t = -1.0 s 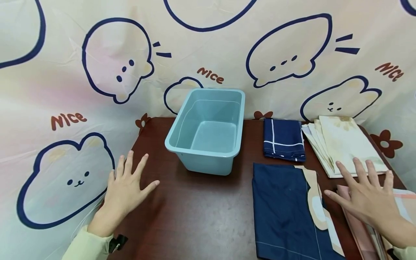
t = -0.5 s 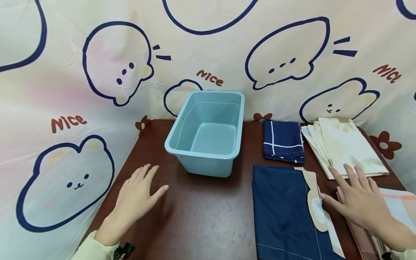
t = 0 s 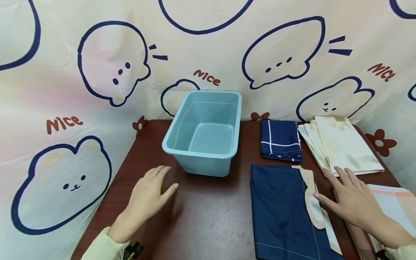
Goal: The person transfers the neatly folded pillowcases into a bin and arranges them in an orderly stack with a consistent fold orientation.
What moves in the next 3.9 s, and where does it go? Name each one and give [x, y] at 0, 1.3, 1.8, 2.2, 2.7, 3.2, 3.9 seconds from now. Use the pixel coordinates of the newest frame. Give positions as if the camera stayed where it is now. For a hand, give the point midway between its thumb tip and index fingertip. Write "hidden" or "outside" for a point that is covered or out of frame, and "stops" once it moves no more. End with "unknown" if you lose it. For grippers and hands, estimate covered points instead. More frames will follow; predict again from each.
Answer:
left hand: [169, 176] [199, 180] [212, 181] [222, 185] [238, 191] [250, 196] [251, 192]
right hand: [314, 181] [311, 187] [311, 186] [312, 187] [312, 188] [312, 189] [308, 198]

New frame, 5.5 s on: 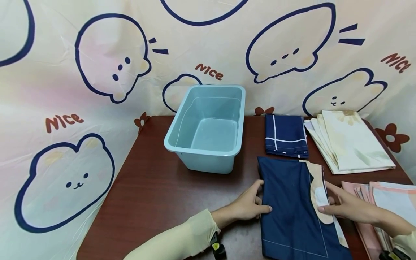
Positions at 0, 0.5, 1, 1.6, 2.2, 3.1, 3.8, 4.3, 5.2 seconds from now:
navy pillowcase with beige print: [298, 205] [297, 205] [298, 200] [299, 195] [299, 188] [296, 172] [289, 159] [283, 149] [274, 140]
left hand: [267, 195] [267, 194] [268, 188] [272, 182] [272, 175] [265, 157] [253, 140] [247, 131] [238, 122]
right hand: [315, 190] [314, 189] [319, 184] [318, 176] [316, 169] [311, 154] [309, 142] [307, 131] [293, 124]

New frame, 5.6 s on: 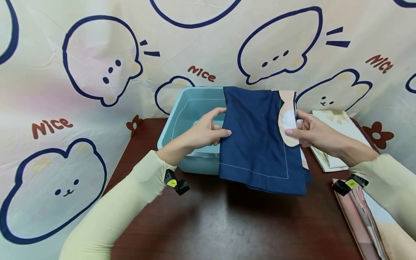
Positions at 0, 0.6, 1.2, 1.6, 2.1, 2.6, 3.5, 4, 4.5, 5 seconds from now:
navy pillowcase with beige print: [261, 137] [252, 133] [241, 128] [235, 124] [222, 117] [212, 113] [205, 111] [200, 109] [198, 109] [197, 113]
left hand: [226, 120] [218, 116] [208, 111] [201, 108] [191, 100] [182, 96] [177, 96] [174, 90] [173, 89] [176, 95]
right hand: [281, 126] [274, 114] [263, 108] [254, 105] [242, 98] [231, 95] [222, 97] [220, 93] [216, 95] [213, 101]

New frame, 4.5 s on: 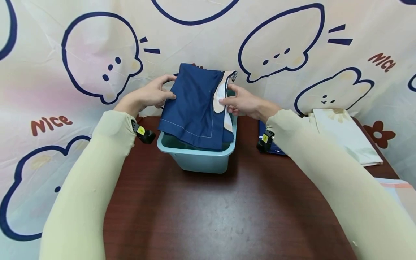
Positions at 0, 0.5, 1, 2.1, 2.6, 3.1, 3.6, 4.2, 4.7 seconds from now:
navy pillowcase with beige print: [198, 107] [197, 111] [197, 116] [201, 120] [209, 131] stops
left hand: [173, 87] [176, 93] [179, 97] [183, 105] [182, 109] [183, 110] [186, 110] [193, 110] [197, 111]
right hand: [216, 93] [213, 99] [213, 103] [214, 108] [211, 106] [210, 106] [210, 105] [213, 105] [217, 111]

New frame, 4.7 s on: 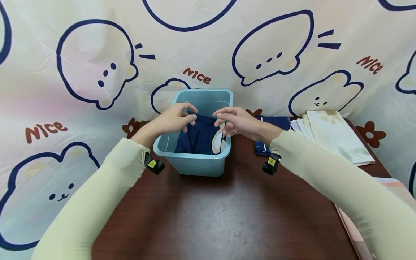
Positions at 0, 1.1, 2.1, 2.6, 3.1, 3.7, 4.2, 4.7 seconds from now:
left hand: [193, 115] [210, 133] [227, 160] [234, 172] [239, 174] [243, 176] [244, 174] [246, 171]
right hand: [212, 115] [240, 138] [257, 156] [261, 165] [267, 167] [277, 157] [282, 151] [288, 146]

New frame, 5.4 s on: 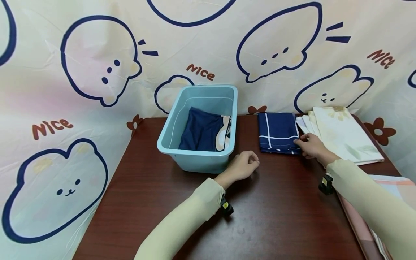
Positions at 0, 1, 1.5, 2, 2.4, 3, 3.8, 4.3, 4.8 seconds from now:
navy pillowcase with white stripes: [279, 133] [279, 136] [281, 143] [281, 154] [282, 155] stops
left hand: [254, 162] [254, 160] [255, 159] [258, 157] [255, 156] [263, 161] [262, 161] stops
right hand: [294, 139] [293, 149] [292, 154] [294, 161] stops

